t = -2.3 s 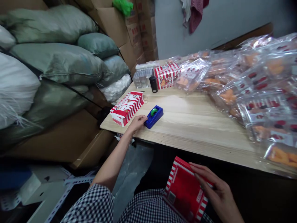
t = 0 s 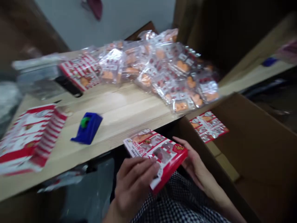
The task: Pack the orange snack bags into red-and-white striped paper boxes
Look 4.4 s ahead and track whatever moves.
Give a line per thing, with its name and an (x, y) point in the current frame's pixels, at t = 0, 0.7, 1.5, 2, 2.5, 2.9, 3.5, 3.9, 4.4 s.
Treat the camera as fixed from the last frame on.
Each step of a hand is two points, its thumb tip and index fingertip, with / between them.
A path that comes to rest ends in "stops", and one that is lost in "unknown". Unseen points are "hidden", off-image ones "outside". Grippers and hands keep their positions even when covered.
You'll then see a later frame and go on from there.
red-and-white striped paper box: (155, 155) (249, 166) hidden hidden hidden hidden hidden hidden hidden
red-and-white striped paper box: (26, 135) (29, 132) (33, 130) (37, 132) (38, 119) (139, 149) (137, 164) (135, 152) (140, 141)
right hand: (192, 153)/(176, 139) (270, 179)/(270, 174) unknown

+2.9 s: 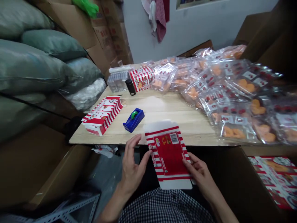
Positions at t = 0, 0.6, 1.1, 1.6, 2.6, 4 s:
red-and-white striped paper box: (168, 155) (163, 169) (162, 157) (171, 149) (175, 158) (172, 173)
left hand: (152, 152)/(146, 137) (163, 169)/(169, 167) (173, 142)/(171, 151) (182, 172)/(171, 148) (170, 158)/(164, 145) (158, 151)/(160, 151)
right hand: (184, 159)/(177, 152) (178, 168)/(170, 158) (164, 175)/(174, 147) unknown

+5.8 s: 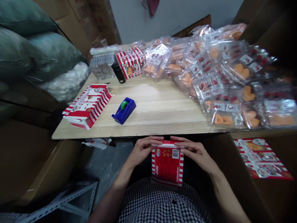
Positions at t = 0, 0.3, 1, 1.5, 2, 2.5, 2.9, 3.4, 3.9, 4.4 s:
red-and-white striped paper box: (168, 164) (171, 173) (173, 168) (170, 170) (165, 168) (158, 178) (161, 185) (156, 184) (147, 172) (149, 168)
left hand: (158, 146)/(163, 144) (161, 147)/(165, 144) (164, 143)/(167, 142) (159, 150)/(166, 143) (156, 159)/(163, 149) (130, 127)/(129, 117) (119, 113)/(117, 117) (115, 120)/(115, 122) (145, 144)/(145, 139) (155, 144)/(144, 134)
right hand: (181, 149)/(176, 145) (179, 149)/(175, 145) (178, 143)/(171, 142) (180, 149)/(172, 145) (177, 155)/(171, 151) (174, 150)/(168, 147) (175, 153)/(169, 147) (179, 150)/(174, 145) (168, 154)/(161, 150) (166, 154)/(159, 151)

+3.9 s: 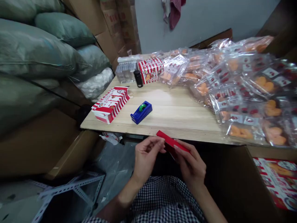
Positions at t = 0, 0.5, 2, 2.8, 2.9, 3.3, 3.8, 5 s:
red-and-white striped paper box: (173, 146) (172, 147) (175, 113) (175, 114) (177, 115) (179, 108) (179, 108) (148, 123)
clear bag of orange snacks: (242, 125) (242, 125) (242, 125) (247, 115) (263, 112) (261, 117) (233, 115) (132, 113)
clear bag of orange snacks: (227, 101) (227, 101) (227, 101) (227, 101) (227, 101) (208, 138) (196, 116) (194, 121)
left hand: (160, 140)/(160, 136) (167, 142)/(158, 133) (165, 112)/(165, 110) (165, 113)/(163, 108) (165, 112)/(165, 107) (206, 143)/(212, 134) (200, 116)/(201, 108) (126, 116)/(125, 115)
right hand: (179, 153)/(174, 147) (177, 153)/(172, 148) (208, 122)/(225, 114) (243, 127)/(258, 117) (253, 126)/(270, 118) (256, 125)/(269, 121) (253, 128)/(256, 122) (165, 144)/(153, 130)

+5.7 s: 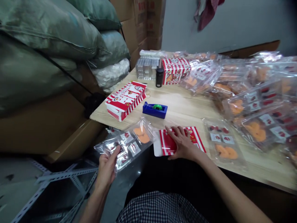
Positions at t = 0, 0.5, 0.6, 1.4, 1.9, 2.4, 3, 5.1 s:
red-and-white striped paper box: (180, 141) (182, 143) (184, 144) (188, 147) (188, 146) (187, 148) (189, 148) (239, 216)
clear bag of orange snacks: (127, 144) (132, 150) (138, 152) (144, 144) (136, 142) (142, 133) (141, 140) (209, 185)
left hand: (122, 146)/(120, 144) (128, 151)/(126, 148) (132, 152)/(132, 148) (140, 144)/(141, 136) (129, 136)/(129, 133) (140, 127)/(138, 120) (135, 138)/(131, 129) (192, 184)/(196, 171)
right hand: (170, 158)/(166, 127) (175, 158)/(170, 129) (174, 158)/(170, 128) (176, 161)/(170, 131) (178, 162)/(171, 131) (177, 162)/(170, 131) (175, 156)/(173, 129) (240, 206)/(224, 177)

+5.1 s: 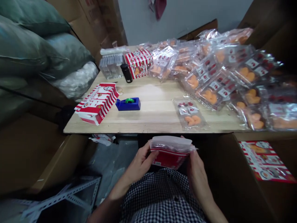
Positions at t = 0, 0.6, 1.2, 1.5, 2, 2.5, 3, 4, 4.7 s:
red-and-white striped paper box: (171, 154) (169, 164) (168, 164) (167, 165) (165, 161) (166, 162) (164, 161) stops
clear bag of orange snacks: (172, 147) (169, 157) (168, 156) (167, 158) (165, 153) hidden hidden hidden hidden
left hand: (158, 151)/(162, 142) (157, 152)/(163, 153) (154, 154)/(160, 146) (155, 154)/(159, 150) (156, 150)/(158, 147) (156, 153)/(163, 148) (157, 149)/(161, 146) (160, 143)/(165, 141) (156, 147)/(162, 143)
right hand: (191, 153)/(185, 139) (183, 156)/(176, 148) (178, 155)/(175, 151) (177, 155)/(174, 150) (177, 152)/(173, 143) (178, 150)/(174, 149) (174, 150)/(170, 148) (171, 144)/(166, 142) (172, 152)/(166, 143)

